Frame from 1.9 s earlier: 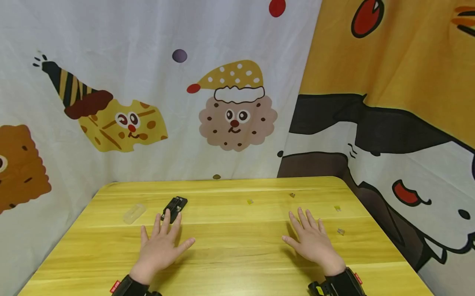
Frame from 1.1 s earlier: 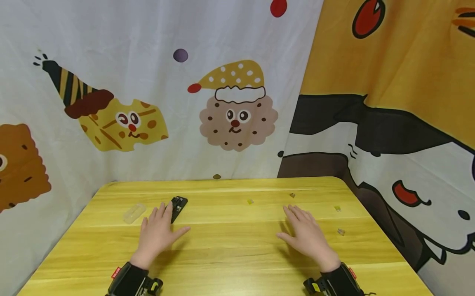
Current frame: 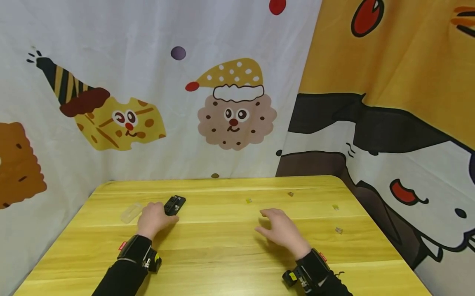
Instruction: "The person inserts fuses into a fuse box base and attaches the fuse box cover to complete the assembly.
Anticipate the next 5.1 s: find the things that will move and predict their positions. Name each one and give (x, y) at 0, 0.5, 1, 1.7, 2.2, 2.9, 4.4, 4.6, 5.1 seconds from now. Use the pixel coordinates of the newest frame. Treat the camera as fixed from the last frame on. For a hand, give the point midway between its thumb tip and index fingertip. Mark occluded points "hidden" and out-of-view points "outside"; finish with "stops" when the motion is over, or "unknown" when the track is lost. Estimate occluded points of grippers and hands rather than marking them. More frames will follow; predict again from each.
black fuse box base: (174, 206) (174, 206) (175, 205) (192, 208) (208, 216) (225, 227) (239, 229) stops
left hand: (171, 219) (171, 218) (171, 218) (187, 220) (204, 226) (221, 235) (233, 233) stops
right hand: (260, 221) (249, 221) (239, 219) (232, 220) (231, 219) (239, 223) (253, 233) stops

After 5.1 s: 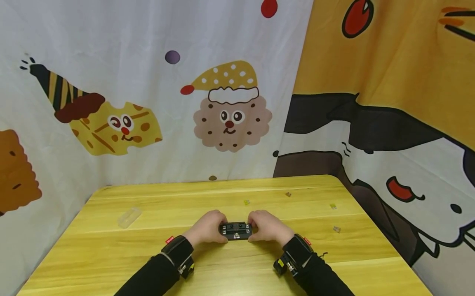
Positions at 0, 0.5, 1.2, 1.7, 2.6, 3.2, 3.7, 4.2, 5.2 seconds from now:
small yellow blade fuse: (246, 202) (246, 202) (246, 202) (246, 202) hidden hidden (245, 201) (240, 205) (230, 221)
right hand: (252, 234) (252, 217) (251, 202) (253, 201) (250, 204) (252, 202) (248, 200) (243, 203) (233, 218)

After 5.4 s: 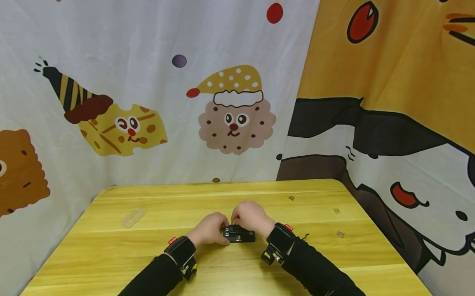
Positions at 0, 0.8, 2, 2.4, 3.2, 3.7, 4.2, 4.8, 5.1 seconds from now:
right hand: (235, 222) (234, 224) (235, 227) (235, 227) (235, 226) (237, 223) (261, 221) (301, 225) (323, 225)

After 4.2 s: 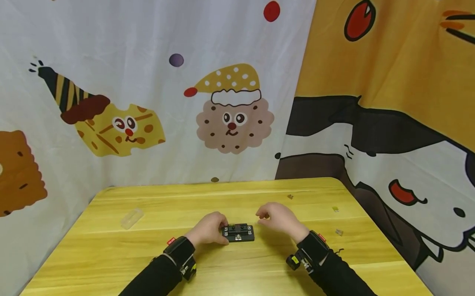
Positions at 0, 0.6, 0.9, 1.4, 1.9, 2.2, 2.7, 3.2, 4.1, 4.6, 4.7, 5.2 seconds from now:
small gray-brown blade fuse: (338, 232) (338, 232) (338, 232) (338, 232) (338, 232) (338, 232) (337, 232) (337, 231) (336, 231) (335, 230) (334, 230) (321, 224)
right hand: (260, 220) (300, 224) (322, 224) (344, 231) (347, 234) (347, 234) (346, 235) (345, 236) (344, 233) (343, 233) (342, 233) (329, 226)

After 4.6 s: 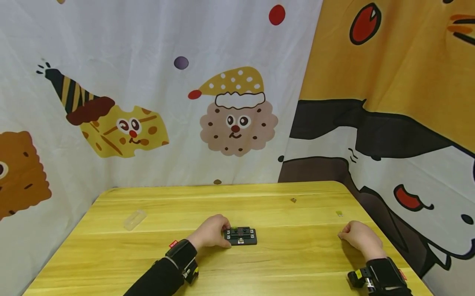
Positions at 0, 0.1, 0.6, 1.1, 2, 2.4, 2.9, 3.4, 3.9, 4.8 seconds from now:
small gray-brown blade fuse: (339, 235) (338, 235) (325, 228) (306, 223) (276, 223) (267, 223) (257, 222) (251, 224) (245, 226) (244, 227)
right hand: (347, 238) (346, 238) (332, 231) (312, 225) (281, 223) (273, 223) (262, 221) (255, 223) (250, 226) (248, 227)

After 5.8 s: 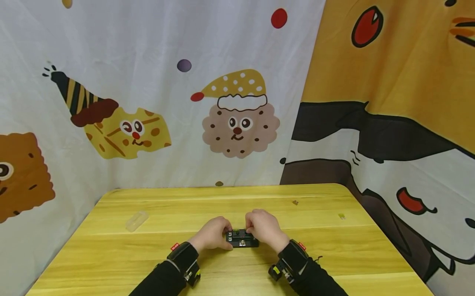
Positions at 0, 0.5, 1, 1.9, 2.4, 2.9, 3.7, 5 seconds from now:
right hand: (249, 231) (249, 231) (249, 232) (249, 232) (253, 228) (271, 214) (292, 202) (298, 204)

